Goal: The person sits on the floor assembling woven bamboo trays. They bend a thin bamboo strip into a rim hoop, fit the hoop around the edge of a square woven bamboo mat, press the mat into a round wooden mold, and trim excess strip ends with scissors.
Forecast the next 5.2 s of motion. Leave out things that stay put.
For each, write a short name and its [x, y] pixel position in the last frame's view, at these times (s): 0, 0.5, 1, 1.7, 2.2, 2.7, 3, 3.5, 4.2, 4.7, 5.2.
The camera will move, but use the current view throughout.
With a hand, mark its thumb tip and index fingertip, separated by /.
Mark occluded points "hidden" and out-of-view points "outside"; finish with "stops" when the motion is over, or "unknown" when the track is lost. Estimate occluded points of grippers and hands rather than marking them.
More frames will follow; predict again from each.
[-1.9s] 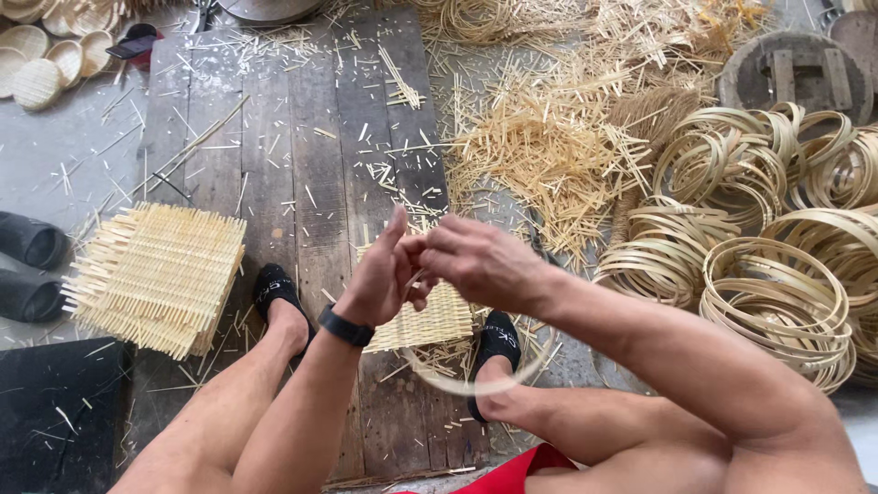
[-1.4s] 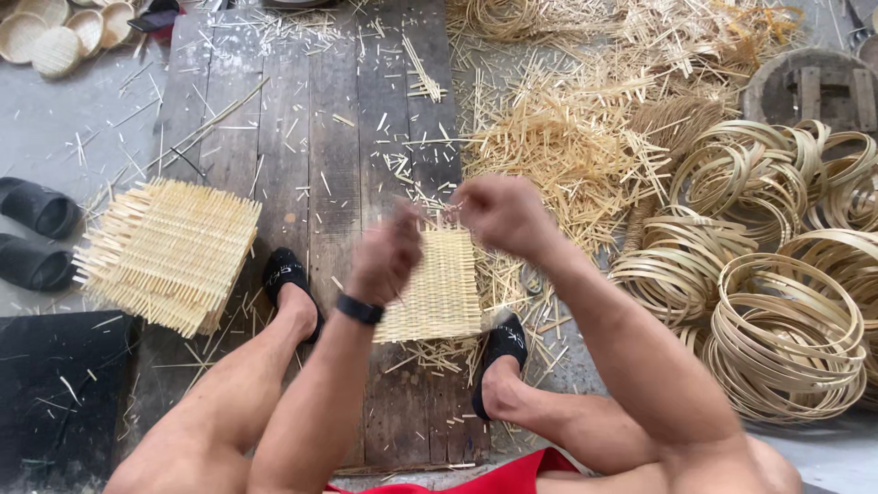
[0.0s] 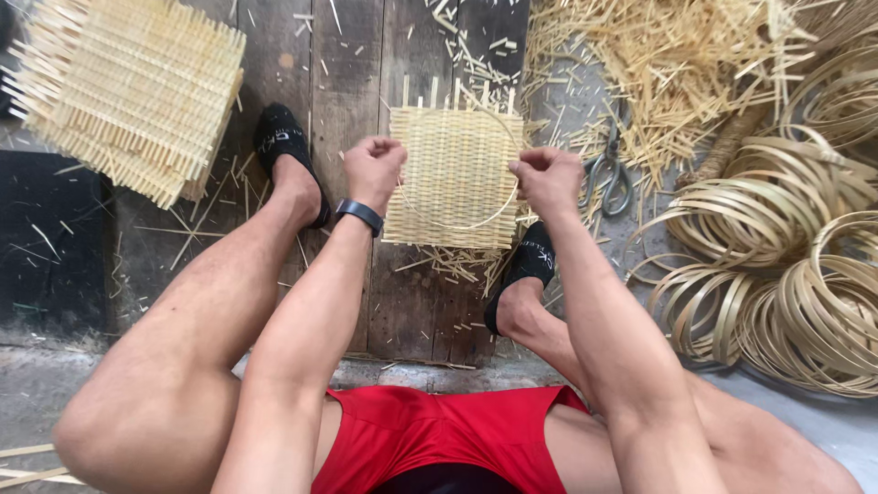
thin bamboo rim hoop: [461, 167] [451, 182] [451, 182] [453, 184] [463, 186] [456, 190] [454, 200] [465, 171] [451, 195] [455, 184] [454, 183]
woven bamboo mat: [454, 176] [454, 176] [454, 176] [454, 176] [470, 176] [456, 190] [454, 198] [465, 168] [452, 192] [457, 183] [458, 182]
large metal scissors: [609, 162] [609, 162] [609, 162] [609, 162] [609, 162] [609, 162] [609, 162] [609, 162] [598, 168] [585, 197] [539, 217]
left hand: [400, 146]/[398, 143] [399, 173]/[393, 168] [399, 178]/[393, 170] [401, 178]/[396, 169] [459, 142]/[460, 135] [455, 141]/[454, 141] [452, 140]/[446, 151] [464, 162]/[445, 139] [487, 204]/[441, 153] [474, 224]/[485, 163] [476, 217]/[462, 159]
right hand: [514, 161]/[519, 158] [503, 177]/[507, 173] [502, 177]/[507, 173] [501, 178]/[508, 173] [424, 240]/[421, 191] [459, 148]/[460, 135] [467, 145]/[466, 150] [671, 129]/[677, 125] [582, 206]/[604, 196] [549, 223]/[555, 226] [513, 240]/[529, 243]

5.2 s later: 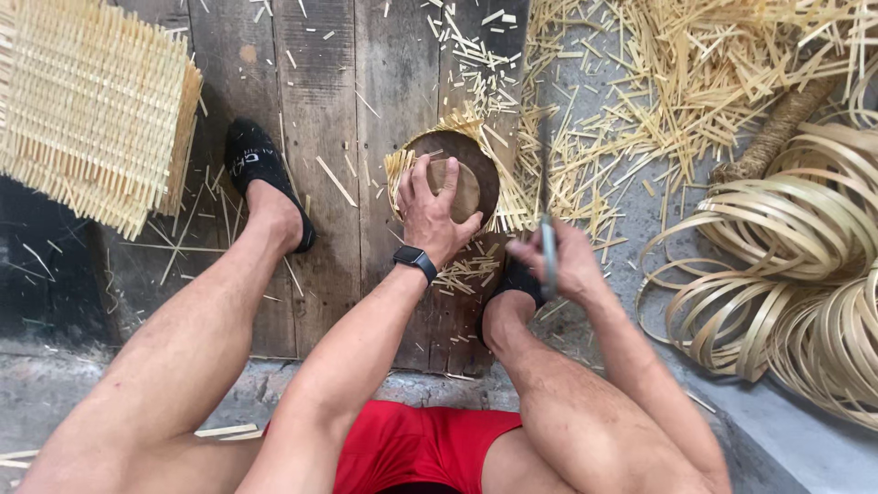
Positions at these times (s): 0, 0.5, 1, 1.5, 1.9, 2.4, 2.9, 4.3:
thin bamboo rim hoop: [449, 182] [464, 193] [465, 194] [465, 197] [461, 199] [464, 199] [455, 200] [449, 201]
woven bamboo mat: [453, 181] [467, 191] [468, 193] [465, 199] [457, 192] [461, 193] [449, 195] [448, 190]
round wooden mold: [449, 182] [465, 193] [465, 194] [464, 198] [461, 199] [464, 200] [455, 200] [448, 201]
large metal scissors: [546, 220] [544, 203] [554, 200] [527, 182] [540, 184] stops
left hand: [475, 218]/[455, 156] [485, 231]/[478, 169] [487, 234]/[479, 174] [468, 245]/[488, 187] [484, 225]/[451, 162] [466, 238]/[478, 175] [453, 239]/[477, 183] [472, 243]/[447, 161]
right hand: [516, 247]/[536, 247] [547, 230]/[580, 208] [571, 213]/[587, 209] [551, 202]/[577, 195] [552, 202]/[583, 195] [559, 196]/[578, 190] [565, 190]/[575, 189] [559, 194]/[571, 194]

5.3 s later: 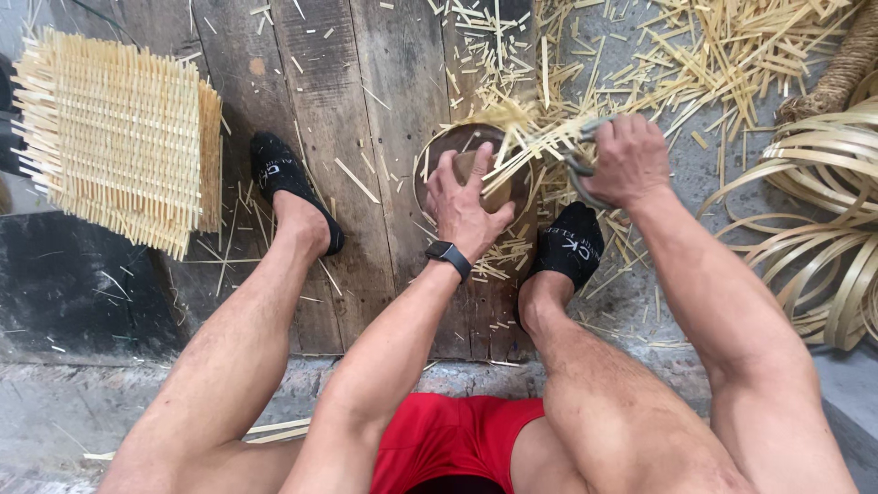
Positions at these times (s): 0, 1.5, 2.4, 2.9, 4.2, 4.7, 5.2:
thin bamboo rim hoop: [473, 181] [493, 198] [488, 200] [487, 180] [479, 182] [450, 194] hidden
woven bamboo mat: [477, 176] hidden hidden hidden [479, 182] [450, 194] hidden
round wooden mold: [473, 181] [489, 203] [488, 200] [491, 177] [535, 194] [598, 184] [562, 182]
large metal scissors: [573, 148] [686, 94] stops
left hand: [510, 212]/[492, 147] [488, 139]/[477, 136] [444, 188]/[438, 180] [466, 213]/[467, 202] [440, 146]/[449, 150] [413, 222]/[417, 219] [466, 150]/[481, 160]
right hand: [578, 153]/[607, 143] [530, 184]/[538, 179] [537, 188]/[543, 185] [533, 198]/[527, 198] [563, 204]/[546, 167] [632, 206]/[612, 178] [603, 180]/[573, 165]

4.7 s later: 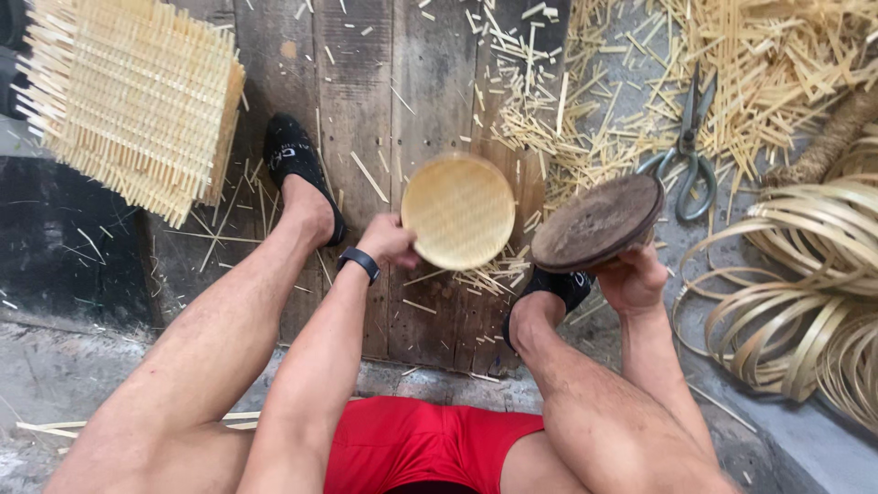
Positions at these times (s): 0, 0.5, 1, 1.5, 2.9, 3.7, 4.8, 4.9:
thin bamboo rim hoop: [458, 211] hidden hidden hidden hidden outside stops
woven bamboo mat: [458, 211] hidden hidden hidden hidden outside stops
round wooden mold: [597, 224] [563, 216] [482, 177] [482, 172] hidden hidden hidden hidden
woven bamboo mat: [132, 103] [132, 103] [132, 103] [121, 82] [455, 186] [478, 192] stops
left hand: [413, 232]/[416, 229] [480, 172]/[491, 183] [363, 121]/[339, 92] [161, 101]/[157, 100] [400, 196]/[387, 176] [459, 170]/[461, 152] [447, 151]/[459, 264] [438, 150]/[459, 261]
right hand: [627, 249]/[611, 220] [605, 221]/[578, 202] [531, 196]/[523, 188] [550, 197]/[539, 196] [571, 213]/[584, 202] outside [494, 271]/[501, 266] [489, 259]/[495, 255]

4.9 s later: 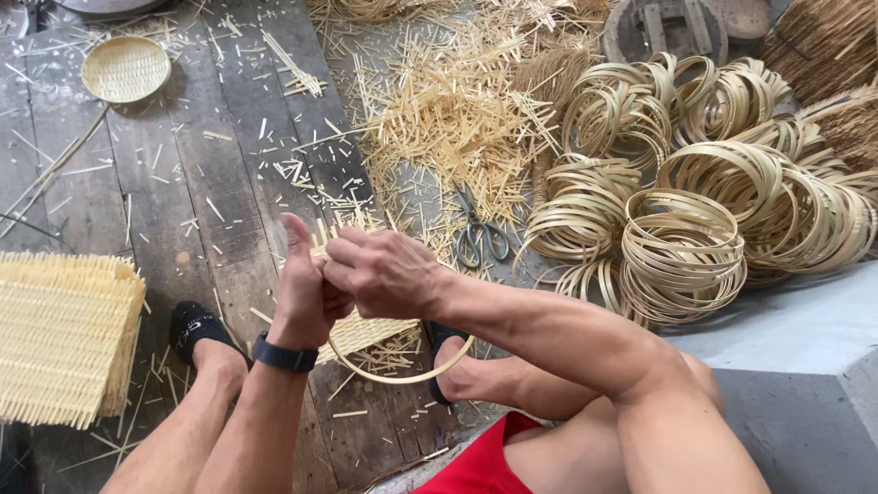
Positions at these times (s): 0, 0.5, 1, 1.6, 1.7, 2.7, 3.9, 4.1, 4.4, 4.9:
woven bamboo mat: [357, 307] [357, 307] [357, 307] [357, 307] [357, 307] [357, 307] [357, 307] [356, 274] [364, 276] [358, 295]
thin bamboo rim hoop: [399, 316] [332, 224] [358, 280] [321, 245] [322, 247] [355, 289] [357, 292] [358, 287] [367, 288] [362, 299]
left hand: [287, 221]/[324, 279] [219, 222]/[246, 217] [312, 223]/[296, 245] [246, 231]/[254, 259] [251, 234]/[259, 259] [312, 305]/[304, 301] [315, 298]/[305, 295] [336, 255]/[336, 249] [345, 257]/[346, 254] [342, 259]/[344, 269]
right hand: [341, 272]/[342, 267] [401, 164]/[379, 198] [368, 205]/[408, 229] [388, 199]/[390, 228] [392, 197]/[396, 225] [395, 267]/[395, 262] [388, 280]/[393, 266] [355, 352]/[327, 292] [352, 335]/[333, 302] [354, 256]/[353, 258]

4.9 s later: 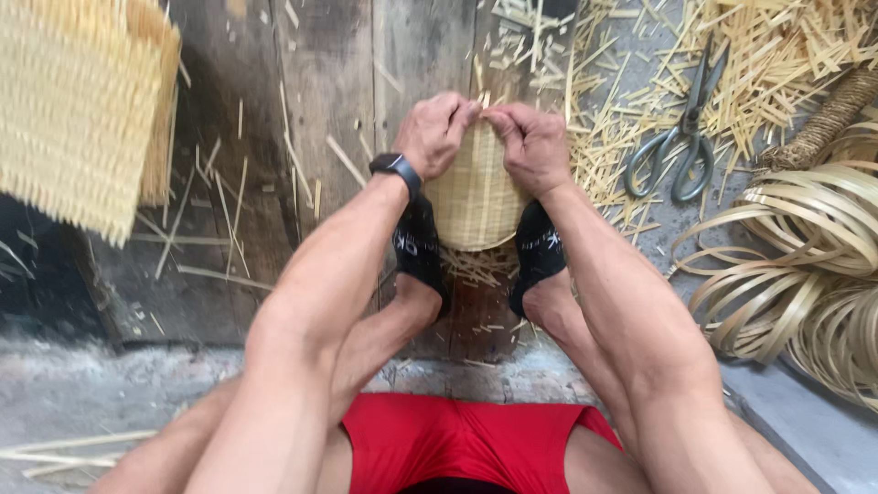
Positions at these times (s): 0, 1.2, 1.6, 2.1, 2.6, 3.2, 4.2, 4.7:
round wooden mold: hidden [471, 169] [487, 171] [473, 167] [498, 176] [492, 191] [480, 178] [493, 177]
large metal scissors: [686, 130] [676, 118] [671, 163] [550, 208] [580, 178] [584, 175] [584, 160] [574, 146]
woven bamboo mat: [476, 181] [482, 169] [500, 168] [479, 175] [508, 184] [511, 207] [494, 180] [503, 180]
thin bamboo rim hoop: [476, 181] [472, 169] [487, 171] [473, 167] [498, 176] [492, 191] [480, 178] [493, 177]
left hand: [472, 106]/[466, 115] [512, 198]/[477, 132] [518, 209]/[534, 151] [507, 198]/[473, 134] [520, 212]/[509, 146] [497, 229]/[517, 165] [514, 197]/[477, 124] [496, 215]/[523, 133]
right hand: [493, 114]/[489, 114] [634, 160]/[686, 146] [638, 191]/[644, 182] [535, 214]/[540, 229] [586, 208]/[622, 188] [604, 189]/[617, 178] [589, 176]/[609, 161] [593, 170]/[614, 155]

